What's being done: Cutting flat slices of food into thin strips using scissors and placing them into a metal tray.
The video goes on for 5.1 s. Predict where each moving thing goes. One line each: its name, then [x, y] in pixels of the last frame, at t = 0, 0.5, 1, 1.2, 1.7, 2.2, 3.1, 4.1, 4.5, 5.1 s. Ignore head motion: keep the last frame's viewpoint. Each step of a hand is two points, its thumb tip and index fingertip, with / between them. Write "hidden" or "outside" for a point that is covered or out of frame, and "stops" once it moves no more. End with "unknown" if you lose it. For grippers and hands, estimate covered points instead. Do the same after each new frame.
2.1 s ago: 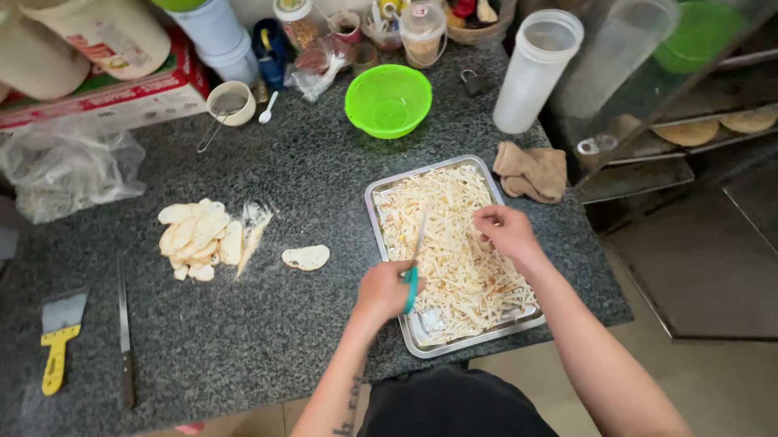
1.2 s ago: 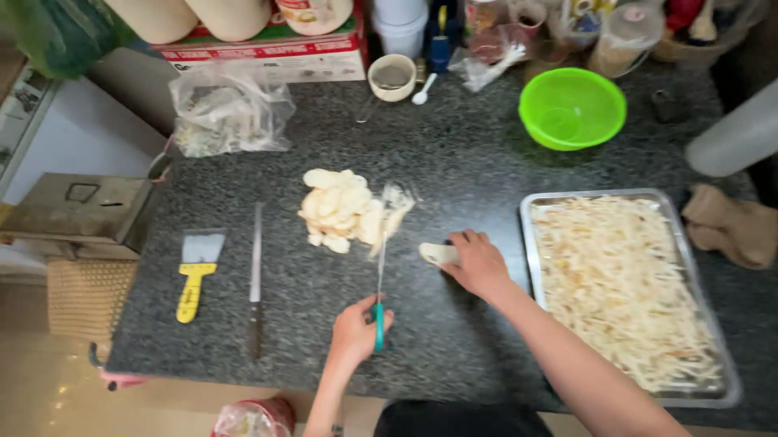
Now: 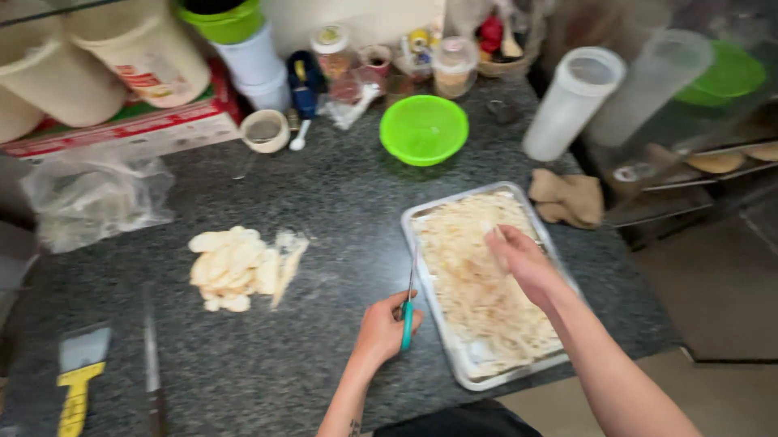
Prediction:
teal-handled scissors: [410, 295] [444, 282] [457, 280] [455, 277] [453, 276] [456, 280] [460, 280] [459, 278] stops
flat oval cream-colored food slice: [502, 246] [501, 255] [505, 261] [502, 259] [496, 262] [500, 264] [504, 264] [507, 259] [503, 259] [498, 264]
left hand: [416, 317]/[411, 297] [453, 308]/[445, 285] [463, 306]/[457, 290] [462, 302]/[457, 288] [455, 305]/[451, 297] [458, 305]/[454, 292] [462, 306]/[461, 292] [465, 304]/[457, 281] stops
right hand: [493, 238]/[485, 235] [483, 245]/[483, 235] [479, 248]/[480, 245] [476, 246]/[477, 244] [471, 250]/[474, 248] [477, 249]/[482, 249] [481, 249]/[484, 246] [485, 239]/[489, 238] [481, 244]/[483, 242] [478, 251]/[480, 246]

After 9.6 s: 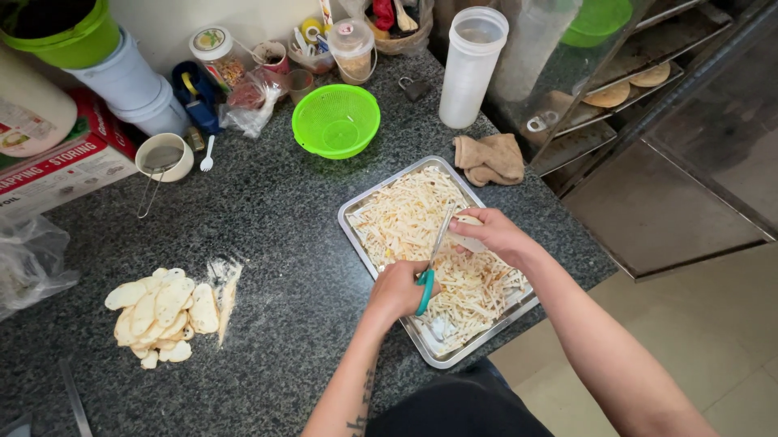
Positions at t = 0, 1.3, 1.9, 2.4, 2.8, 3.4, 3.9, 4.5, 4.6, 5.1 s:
right hand: [449, 225]/[451, 221] [447, 230]/[448, 228] [447, 229]/[447, 224] [446, 227]/[444, 223] [450, 235]/[451, 223] [454, 222]/[461, 209] [450, 226]/[453, 223] stops

